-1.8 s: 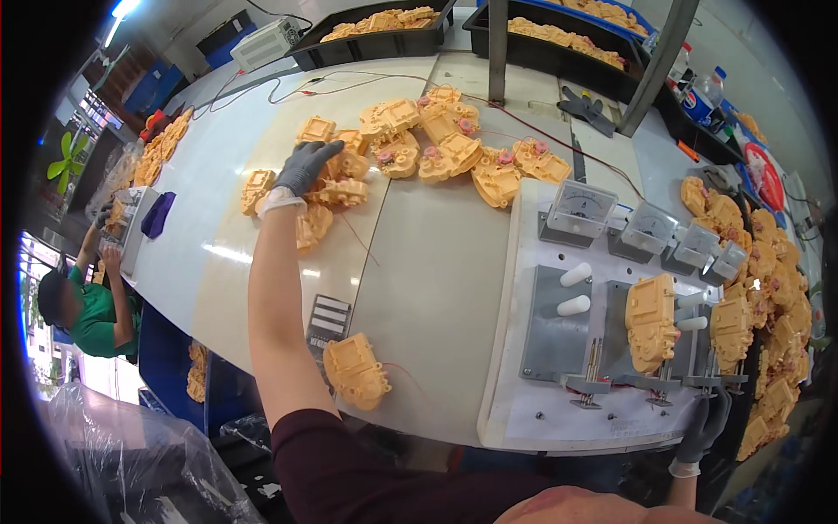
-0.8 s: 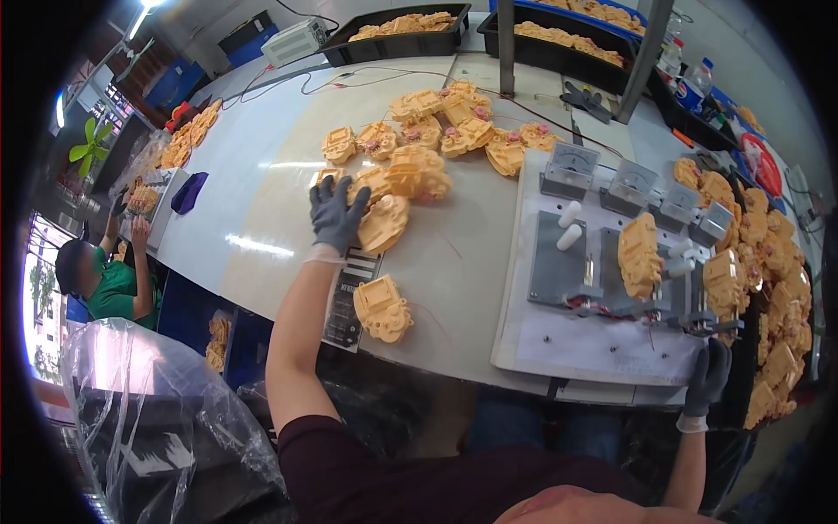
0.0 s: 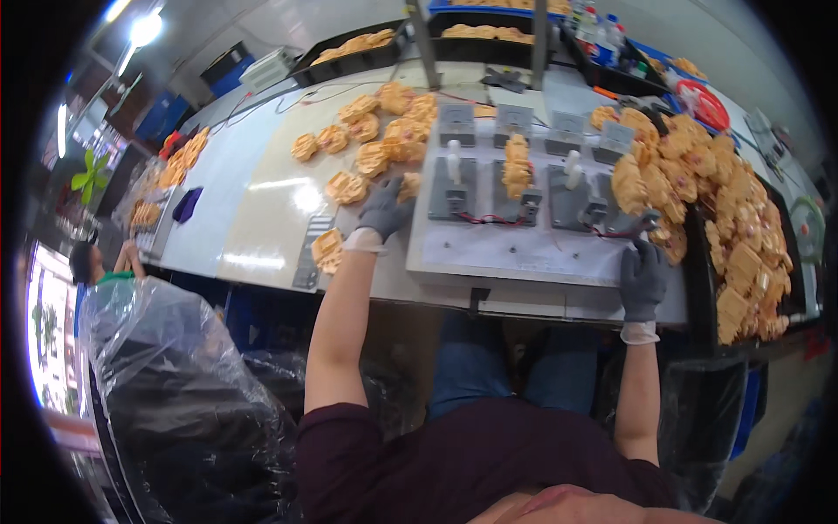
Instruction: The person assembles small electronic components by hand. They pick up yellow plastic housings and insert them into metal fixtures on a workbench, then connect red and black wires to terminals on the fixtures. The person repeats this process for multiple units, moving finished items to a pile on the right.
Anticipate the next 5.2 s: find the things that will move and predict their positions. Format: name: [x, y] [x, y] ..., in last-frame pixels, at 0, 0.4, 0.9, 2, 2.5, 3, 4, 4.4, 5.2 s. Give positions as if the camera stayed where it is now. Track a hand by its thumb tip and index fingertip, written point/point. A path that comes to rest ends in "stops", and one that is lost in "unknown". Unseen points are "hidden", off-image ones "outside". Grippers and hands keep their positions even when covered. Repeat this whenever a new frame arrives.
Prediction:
yellow plastic housing: [410, 186] [407, 201] [386, 177] [649, 278] [649, 279] [664, 264] [652, 274] [645, 262] [661, 252]
yellow plastic housing: [628, 185] [628, 185] [628, 185] [628, 185] [628, 185] [628, 185] [629, 181] [800, 312] hidden
left hand: [410, 198]/[399, 177] [406, 221]/[398, 210] [323, 190]/[341, 169] [631, 304]/[634, 271] [632, 302]/[634, 271] [651, 291]/[650, 259] [626, 288]/[631, 264] [609, 272]/[617, 232] [635, 242]/[624, 200]
right hand: [630, 252]/[636, 243] [631, 254]/[639, 244] [641, 255]/[641, 245] [642, 272]/[641, 252] [648, 272]/[642, 251] [627, 272]/[637, 252] [622, 202]/[621, 160] [803, 336]/[813, 334] [716, 333]/[722, 310]

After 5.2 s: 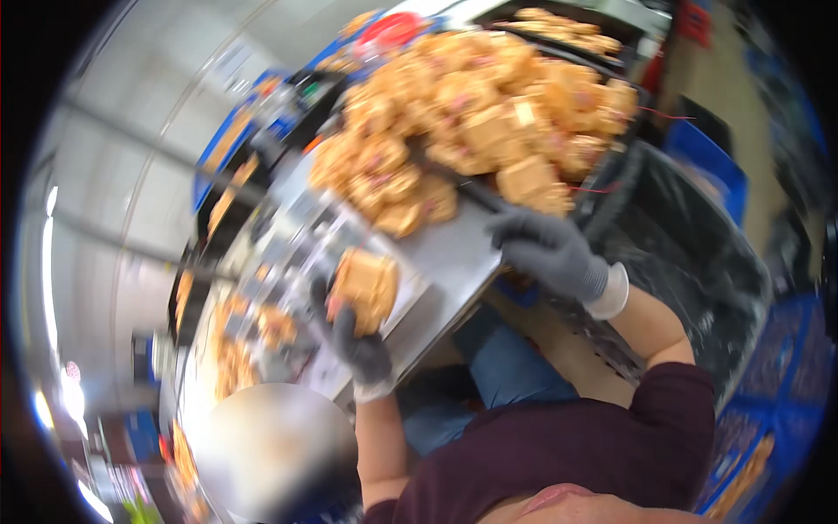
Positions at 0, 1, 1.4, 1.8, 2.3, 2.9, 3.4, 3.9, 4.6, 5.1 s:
yellow plastic housing: [363, 290] [340, 255] [332, 242] stops
left hand: [341, 309]/[319, 280] [339, 223]/[327, 218] [335, 368]/[320, 362] [325, 394]/[314, 394] [328, 396]/[318, 397] [329, 396]/[318, 395] [327, 396]/[317, 396] [328, 396]/[318, 396] [327, 397]/[317, 397] [305, 368]/[290, 366]
right hand: [507, 252]/[489, 226] [373, 290]/[365, 264] [397, 286]/[384, 263] [346, 377]/[336, 372] [328, 381]/[320, 368] [330, 374]/[322, 362] [330, 372]/[323, 360] [330, 372]/[323, 360] [332, 373]/[323, 359] [337, 379]/[320, 357]

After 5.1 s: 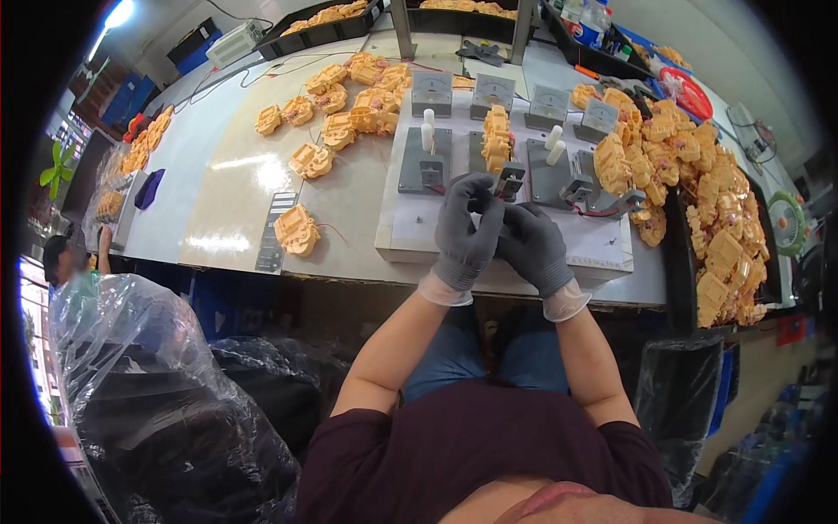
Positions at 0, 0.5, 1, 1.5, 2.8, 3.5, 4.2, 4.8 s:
yellow plastic housing: [310, 161] [310, 161] [310, 161] [310, 161] [322, 154] [507, 103] [505, 114] [498, 138]
yellow plastic housing: [496, 138] [496, 138] [496, 138] [569, 60] hidden hidden hidden hidden
left hand: [494, 202]/[488, 184] [518, 224]/[520, 211] [505, 211]/[508, 178] [487, 220]/[495, 185] [332, 157]/[315, 150] [509, 108]/[498, 89] [519, 140]/[507, 117] [469, 192]/[466, 176]
right hand: [488, 240]/[496, 207] [505, 237]/[506, 215] [524, 196]/[521, 188] [550, 81]/[583, 37] [584, 260]/[587, 217] [503, 228]/[502, 188] [502, 226]/[502, 190] [561, 230]/[566, 219]

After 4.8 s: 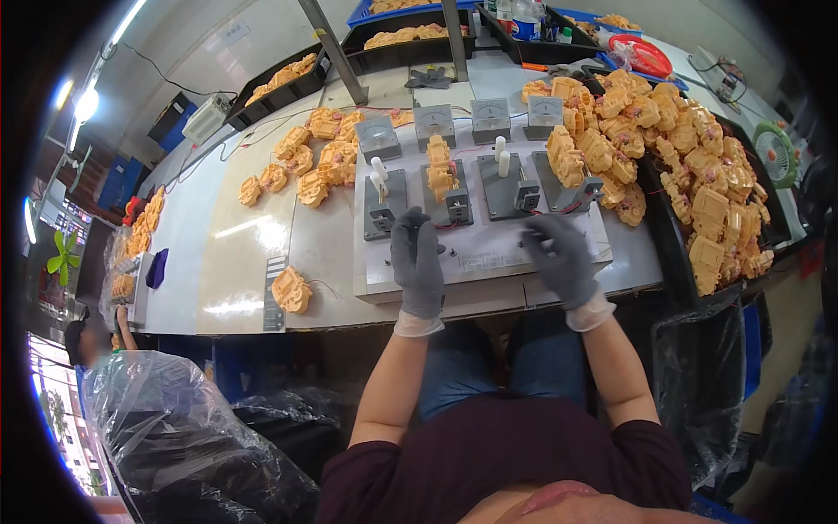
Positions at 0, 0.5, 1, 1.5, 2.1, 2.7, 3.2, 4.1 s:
yellow plastic housing: [564, 156] [564, 156] [564, 156] [564, 156] [564, 156] [564, 156] [564, 156] [644, 121]
right hand: [524, 237]/[528, 225] [580, 229]/[587, 234] [581, 228]/[588, 234] [581, 228]/[588, 234] [580, 229]/[587, 233] [578, 243]/[584, 220] [596, 207]/[597, 193] [639, 150]/[646, 108]

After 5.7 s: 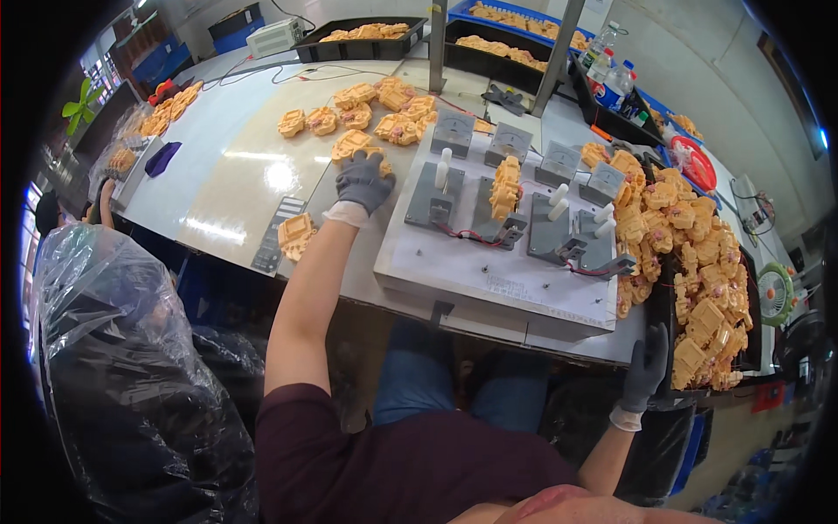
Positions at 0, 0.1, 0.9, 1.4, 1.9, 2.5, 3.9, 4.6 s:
yellow plastic housing: [378, 162] [372, 158] [561, 171] [589, 199] [612, 226] stops
left hand: [391, 174]/[378, 162] [393, 183]/[382, 162] [572, 157]/[571, 144] [627, 242]/[618, 211] [477, 256]/[487, 239] [431, 260]/[437, 246] [425, 259]/[431, 247] [590, 308]/[606, 295]
right hand: [641, 344]/[661, 324] [636, 341]/[655, 320] [600, 281]/[615, 272] [600, 281]/[614, 267] [597, 290]/[611, 278] [481, 276]/[486, 272] [612, 299]/[616, 288] [595, 297]/[603, 290]

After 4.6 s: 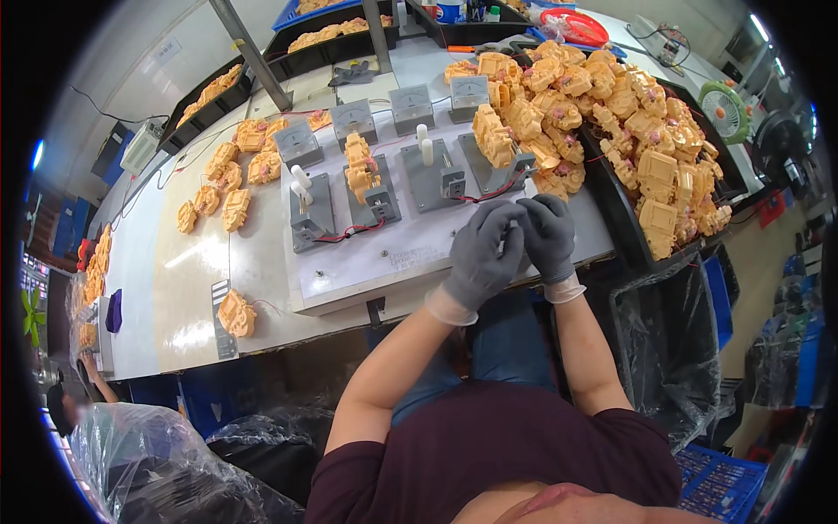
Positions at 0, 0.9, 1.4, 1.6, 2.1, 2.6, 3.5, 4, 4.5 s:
yellow plastic housing: [492, 135] [492, 135] [492, 135] [492, 135] [492, 135] [502, 118] [199, 314] [178, 323] [178, 323]
left hand: [511, 231]/[519, 211] [517, 207]/[514, 190] [515, 205]/[509, 187] [520, 207]/[509, 182] [511, 211]/[500, 182] [530, 151]/[510, 117] [190, 308]/[186, 310] [242, 299]/[213, 298] [247, 217]/[229, 210]
right hand: [521, 213]/[524, 203] [520, 216]/[526, 206] [521, 215]/[528, 209] [520, 218]/[527, 206] [518, 218]/[524, 193] [504, 192]/[524, 166] [528, 187]/[539, 171] [536, 187]/[544, 174] [539, 192]/[548, 174]

